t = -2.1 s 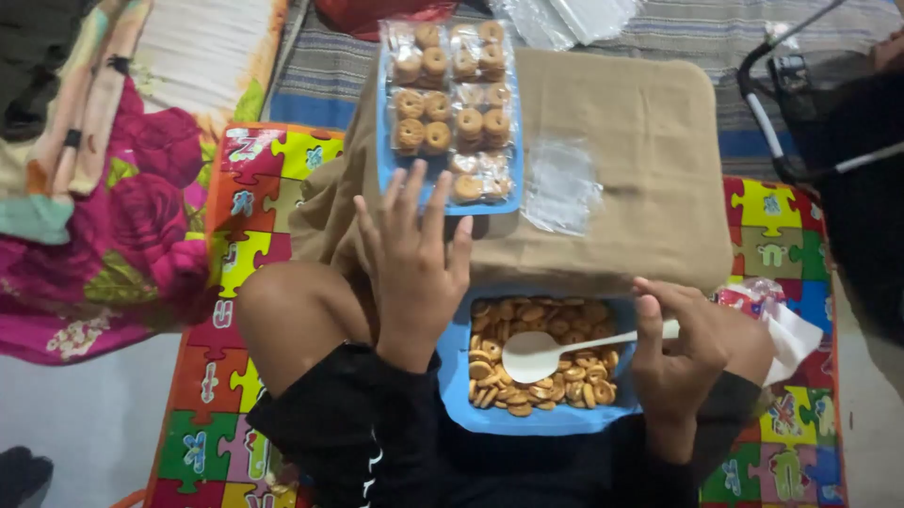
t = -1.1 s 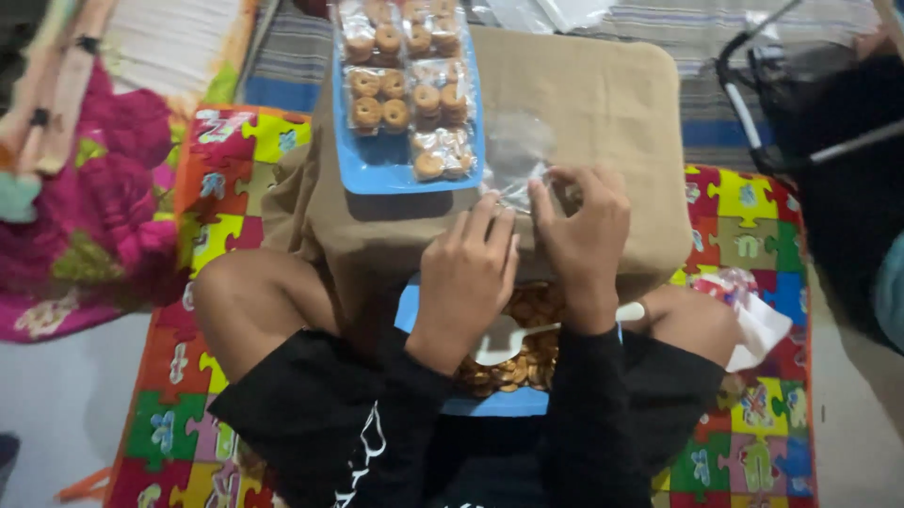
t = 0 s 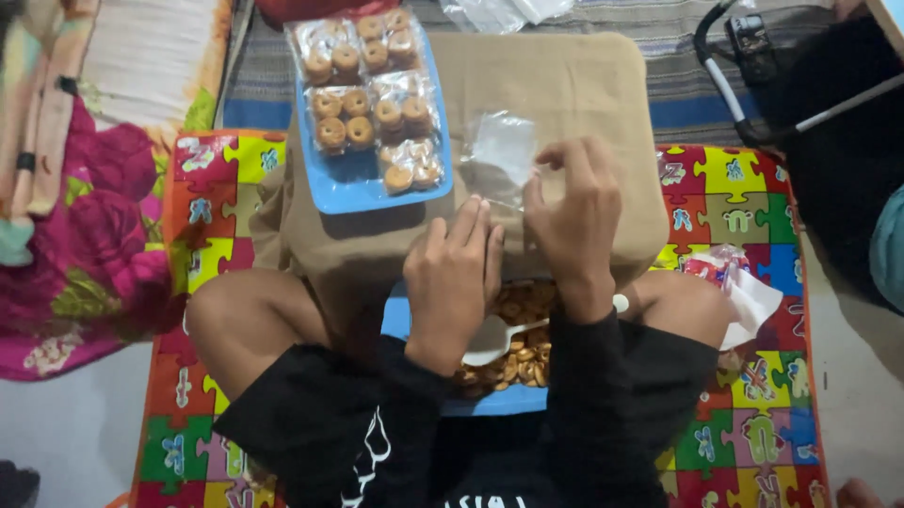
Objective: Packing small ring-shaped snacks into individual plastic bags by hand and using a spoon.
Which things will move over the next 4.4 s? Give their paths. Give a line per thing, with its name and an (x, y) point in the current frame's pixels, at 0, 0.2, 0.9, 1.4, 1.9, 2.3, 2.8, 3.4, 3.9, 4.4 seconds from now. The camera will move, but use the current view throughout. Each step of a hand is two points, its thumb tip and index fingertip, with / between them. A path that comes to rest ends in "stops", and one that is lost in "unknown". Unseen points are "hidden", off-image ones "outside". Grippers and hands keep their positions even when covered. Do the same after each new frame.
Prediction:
white plastic spoon: (528, 326) (528, 326) (528, 326) (528, 326) (528, 326) (528, 326) (528, 326) (528, 326) (544, 336) (578, 328)
small clear plastic bag: (500, 159) (490, 156) (494, 151) (539, 95) (558, 163) (535, 282) (532, 282) (509, 270) (469, 291) (459, 304)
left hand: (502, 225)/(487, 203) (498, 224)/(483, 202) (493, 229)/(474, 207) (490, 225)/(471, 219) (495, 238)/(490, 202) (518, 291)/(513, 297) (523, 293)/(512, 294) (535, 309)/(525, 258) (472, 324)/(473, 322) (459, 322)/(456, 323)
right hand: (531, 179)/(538, 161) (480, 189)/(508, 162) (521, 107)/(526, 112) (585, 57)/(588, 58) (616, 115)/(617, 108) (568, 252)/(566, 205) (553, 263)/(583, 201) (534, 261)/(541, 248) (592, 325)/(613, 350) (618, 307)/(631, 346)

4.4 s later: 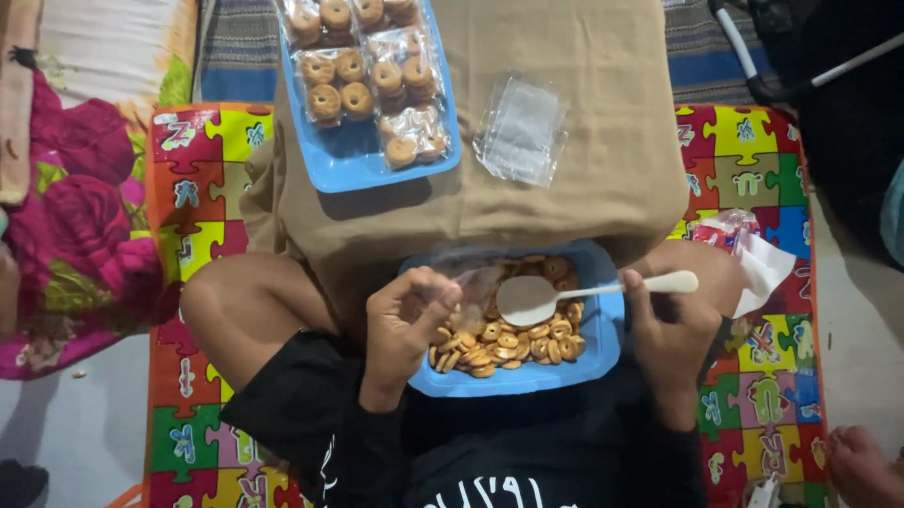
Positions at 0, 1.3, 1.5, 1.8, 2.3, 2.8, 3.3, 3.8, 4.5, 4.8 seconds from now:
white plastic spoon: (586, 292) (526, 310) (521, 310) (532, 305) (679, 253) (617, 254) (601, 276) (628, 300) (566, 313) (508, 318)
small clear plastic bag: (463, 284) (446, 275) (446, 274) (448, 274) (474, 283) (487, 305) (497, 316) (509, 318) (410, 278) (416, 279)
ring-shaped snack: hidden (455, 338) (452, 339) (457, 333) (547, 253) (486, 273) (473, 276) (490, 297) (399, 278) (404, 280)
left hand: (462, 295)/(460, 295) (448, 291)/(450, 293) (448, 291)/(450, 293) (448, 293)/(449, 289) (466, 304)/(462, 300) (477, 324)/(474, 321) (492, 325)/(494, 303) (496, 336)/(497, 305) (419, 300)/(413, 286) (414, 289)/(419, 281)
right hand: (630, 269)/(641, 309) (564, 286)/(565, 326) (560, 285)/(560, 323) (576, 279)/(574, 324) (781, 239)/(762, 265) (704, 236)/(681, 263) (675, 266)/(664, 283) (731, 314)/(732, 311) (615, 299)/(620, 300) (538, 295)/(538, 324)

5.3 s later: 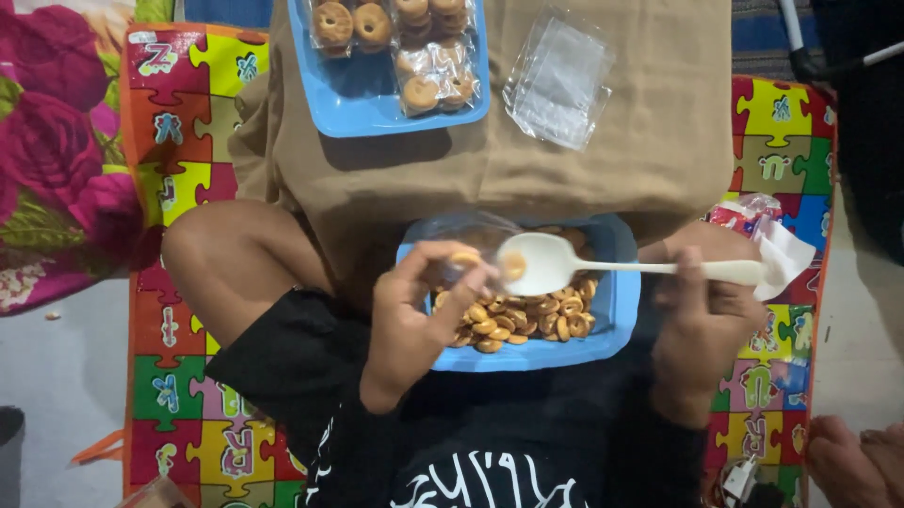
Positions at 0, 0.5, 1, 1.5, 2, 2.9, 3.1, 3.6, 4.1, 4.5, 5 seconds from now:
white plastic spoon: (614, 267) (727, 262) (737, 250) (572, 285) (645, 279) (597, 294) (579, 333) (639, 283) (616, 304) (640, 292) (644, 294)
small clear plastic bag: (470, 253) (528, 284) (532, 282) (488, 241) (476, 240) (454, 247) (450, 246) (454, 243) (453, 245) (459, 244) (459, 242)
ring-shaped snack: (463, 260) (514, 303) (506, 302) (471, 271) (462, 267) (443, 269) stops
ring-shaped snack: (511, 265) (579, 270) hidden hidden hidden hidden hidden hidden hidden hidden hidden
left hand: (482, 285)/(477, 262) (537, 324)/(527, 294) (527, 325)/(523, 294) (493, 282)/(487, 257) (484, 284)/(476, 255) (469, 271)/(462, 252) (464, 280)/(453, 259) (468, 280)/(457, 260) stops
right hand: (693, 250)/(671, 270) (874, 263)/(826, 302) (846, 246)/(806, 273) (614, 263)/(611, 301) (710, 266)/(703, 280) (610, 304)/(597, 298) (606, 366)/(594, 341) (664, 298)/(676, 323) (630, 297)/(644, 337) (670, 282)/(655, 301) (689, 281)/(671, 301)

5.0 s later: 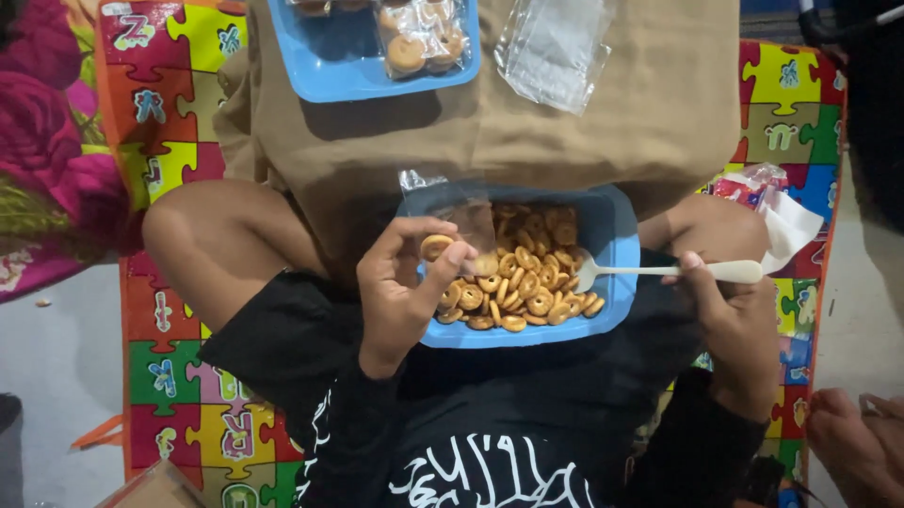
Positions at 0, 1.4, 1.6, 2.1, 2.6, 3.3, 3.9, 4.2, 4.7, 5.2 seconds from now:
white plastic spoon: (643, 270) (630, 273) (612, 267) (607, 269) (606, 268) (613, 266) (618, 268) (612, 266) (634, 273) (601, 275)
small clear plastic bag: (449, 219) (439, 216) (439, 217) (436, 219) (437, 218) (438, 218) (436, 216) (437, 215) (426, 205) (421, 207)
ring-shaped snack: (436, 247) (428, 246) (427, 247) (426, 248) (426, 247) (427, 246) (426, 245) (426, 244) (417, 238) (413, 238)
left hand: (462, 258)/(452, 233) (452, 257)/(442, 233) (453, 257)/(443, 233) (457, 249)/(449, 227) (459, 250)/(451, 228) (455, 255)/(443, 231) (452, 254)/(440, 230) (453, 254)/(443, 230) (446, 239)/(441, 221) (438, 232)/(437, 222)
right hand: (691, 256)/(671, 276) (698, 268)/(673, 284) (678, 260)/(653, 277) (675, 258)/(646, 276) (668, 259)/(646, 276) (676, 264)/(653, 276) (683, 267)/(659, 280) (675, 266)/(652, 278) (714, 267)/(681, 295) (664, 264)/(636, 290)

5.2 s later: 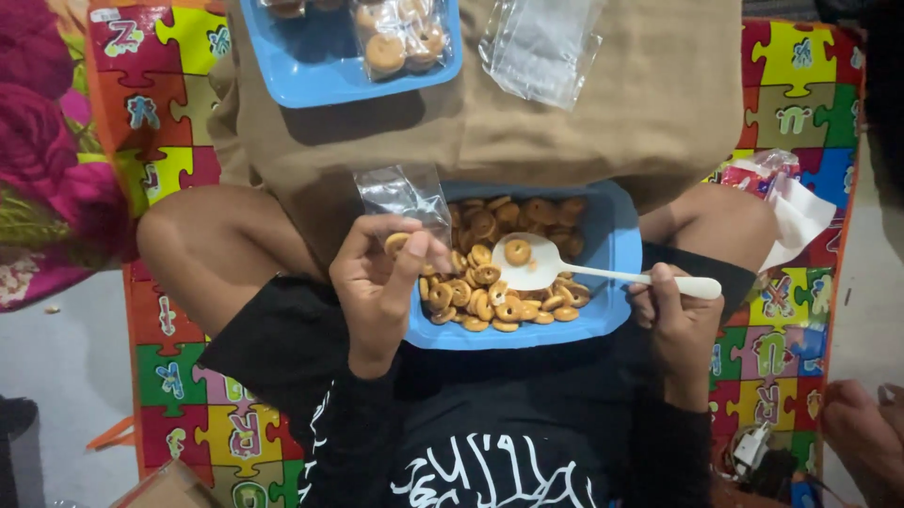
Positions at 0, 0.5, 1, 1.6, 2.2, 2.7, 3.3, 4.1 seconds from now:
white plastic spoon: (597, 272) (613, 264) (608, 265) (623, 286) (622, 268) (607, 273) stops
right hand: (661, 261)/(633, 288) (685, 259)/(655, 280) (675, 263)/(653, 281) (674, 294)/(659, 307) (690, 271)/(671, 275) (672, 275)/(649, 292) (678, 275)/(656, 287) (676, 263)/(651, 286)

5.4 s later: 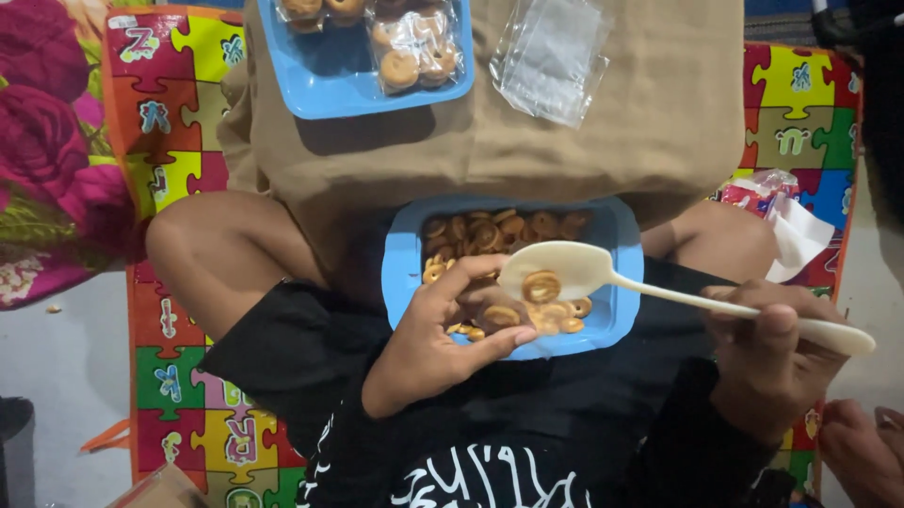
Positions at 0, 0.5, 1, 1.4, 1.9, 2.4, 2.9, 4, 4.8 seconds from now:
white plastic spoon: (664, 294) (710, 302) (707, 231) (625, 291) (621, 283) (622, 276) (624, 276) (624, 277) (634, 274)
small clear plastic bag: (520, 308) (524, 296) (461, 256) (446, 253) (450, 239) (450, 233) (446, 230) stops
ring-shaped snack: (500, 316) (496, 305) (461, 258) hidden hidden hidden hidden hidden hidden
ring-shaped snack: (541, 286) (546, 295) (498, 269) (477, 263) (477, 262) (476, 252) (473, 250) stops
ring-shaped snack: hidden hidden hidden hidden (531, 256) (548, 264) (553, 257) (564, 260) (573, 266)
left hand: (523, 346)/(512, 269) (517, 335)/(517, 278) (478, 296)/(477, 255) (465, 270)/(466, 258) (459, 249)/(468, 238) (459, 245)/(468, 233) (456, 244)/(465, 229) (458, 242)/(468, 228) (461, 252)/(463, 234)
right hand: (772, 308)/(737, 308) (825, 330)/(824, 340) (806, 280)/(736, 284) (684, 301)/(662, 308) (695, 278)/(663, 301) (698, 277)/(664, 294) (699, 275)/(667, 293) (702, 274)/(668, 296) (704, 277)/(674, 292)

